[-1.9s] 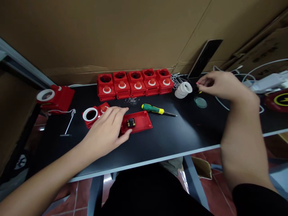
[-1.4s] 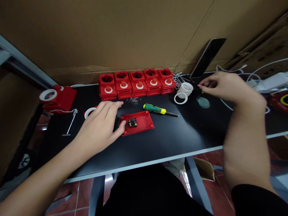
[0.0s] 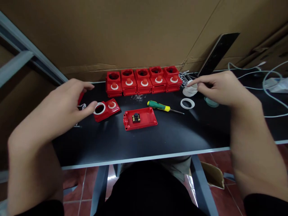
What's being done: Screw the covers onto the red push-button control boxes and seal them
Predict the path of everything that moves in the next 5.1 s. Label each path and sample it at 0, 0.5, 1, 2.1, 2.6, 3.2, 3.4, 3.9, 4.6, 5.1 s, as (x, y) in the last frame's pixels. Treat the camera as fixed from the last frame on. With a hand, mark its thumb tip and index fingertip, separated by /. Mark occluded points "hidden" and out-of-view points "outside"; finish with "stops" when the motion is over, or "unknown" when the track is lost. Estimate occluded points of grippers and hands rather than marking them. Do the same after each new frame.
red box cover with button: (107, 110) (104, 110) (133, 137) (149, 131) (149, 127) stops
red box base with switch: (140, 119) (140, 119) (124, 107) (123, 102) stops
white threaded ring: (99, 109) (96, 111) (124, 135) (145, 129) (144, 126) stops
left hand: (97, 102)/(94, 90) (99, 117)/(96, 110) (116, 145)/(120, 134) (142, 141)/(136, 126) (143, 136)/(134, 128) (143, 137)/(135, 124) (143, 135)/(134, 123) (142, 133)/(133, 122) (142, 134)/(133, 123) (143, 135)/(133, 124)
right hand: (198, 86)/(187, 88) (161, 120)/(155, 108) (133, 115)/(132, 105) (154, 124)/(157, 127) (153, 123)/(158, 127) (153, 127)/(157, 127) (153, 124)/(157, 127) (152, 122)/(159, 127) (152, 124)/(160, 129) (152, 128)/(160, 129)

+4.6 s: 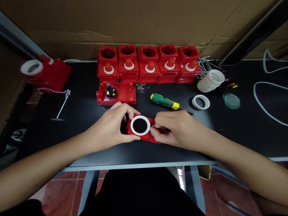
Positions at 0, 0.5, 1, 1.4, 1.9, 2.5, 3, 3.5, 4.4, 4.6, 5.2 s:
right hand: (153, 126)/(162, 134) (153, 131)/(163, 134) (153, 131)/(161, 131) (153, 132)/(160, 131) (152, 131)/(160, 130) (154, 123)/(165, 129) (155, 122)/(165, 129) (156, 126)/(164, 131) (155, 125)/(163, 130) (153, 133)/(161, 131) (157, 126)/(164, 131)

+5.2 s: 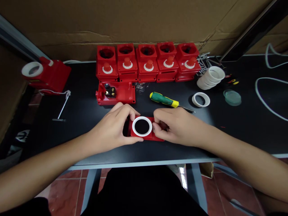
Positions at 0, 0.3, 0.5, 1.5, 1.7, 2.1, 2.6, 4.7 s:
red box cover with button: (148, 129) (148, 129) (149, 129) (147, 127) (143, 125) (113, 87) (115, 88) (114, 86)
white threaded ring: (142, 127) (142, 126) (144, 124) (201, 99) (203, 97) (207, 96) stops
black smartphone: (256, 31) (256, 31) (256, 31) (256, 31) (256, 31) (256, 31) (256, 31) (247, 28)
left hand: (140, 139)/(131, 124) (140, 137)/(132, 123) (142, 137)/(132, 123) (139, 137)/(132, 123) (133, 131)/(134, 118) (104, 97)/(99, 71) (107, 97)/(111, 84) (105, 94)/(106, 78)
right hand: (156, 124)/(163, 130) (145, 133)/(150, 118) (142, 135)/(142, 120) (193, 109)/(206, 101) (195, 105)/(211, 103) (202, 86)/(222, 89) (272, 29)/(268, 27) (227, 37)/(249, 28)

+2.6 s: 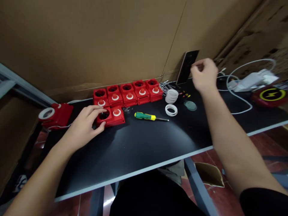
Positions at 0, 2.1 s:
right hand: (192, 69)/(190, 67) (178, 70)/(188, 65)

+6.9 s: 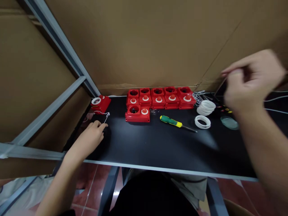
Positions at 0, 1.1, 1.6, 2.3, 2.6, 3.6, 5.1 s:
small metal T-shaped hammer on string: (106, 119) (145, 139) (148, 140) (156, 138) (156, 136) (152, 142) (150, 145)
assembled red box with white ring and yellow label: (101, 104) (111, 105) (114, 106) (116, 112) stops
left hand: (101, 132)/(107, 128) (144, 135)/(144, 137) (147, 138)/(150, 138) (148, 133)/(151, 133) (150, 135)/(155, 128) (150, 129)/(152, 129) (150, 130)/(152, 131)
right hand: (220, 77)/(213, 82) (149, 147)/(151, 139) (151, 139)/(155, 142) (160, 136)/(167, 141) (152, 138)/(156, 143) (153, 133)/(155, 124) (153, 132)/(155, 134)

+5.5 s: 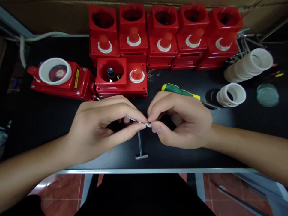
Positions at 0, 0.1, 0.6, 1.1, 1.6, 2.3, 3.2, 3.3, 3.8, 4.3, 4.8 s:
small metal T-shaped hammer on string: (140, 144) (140, 144) (140, 145) (141, 146) (142, 149) (142, 152) (139, 160) (140, 159) (136, 155) (134, 155) (133, 156)
left hand: (146, 125)/(149, 128) (146, 126)/(148, 129) (147, 126)/(146, 129) (146, 127)/(145, 127) (147, 129)/(145, 124) (143, 127)/(142, 131) (138, 131)/(141, 131) (143, 132)/(145, 128) (147, 130)/(144, 133) (143, 126)/(144, 131) (142, 127)/(142, 130)
right hand: (149, 126)/(153, 128) (147, 126)/(153, 128) (146, 129)/(152, 131) (147, 127)/(151, 131) (150, 124)/(152, 130) (149, 127)/(151, 134) (148, 128)/(149, 139) (150, 126)/(151, 138) (154, 123)/(152, 134) (154, 126)/(155, 133) (148, 123)/(145, 128)

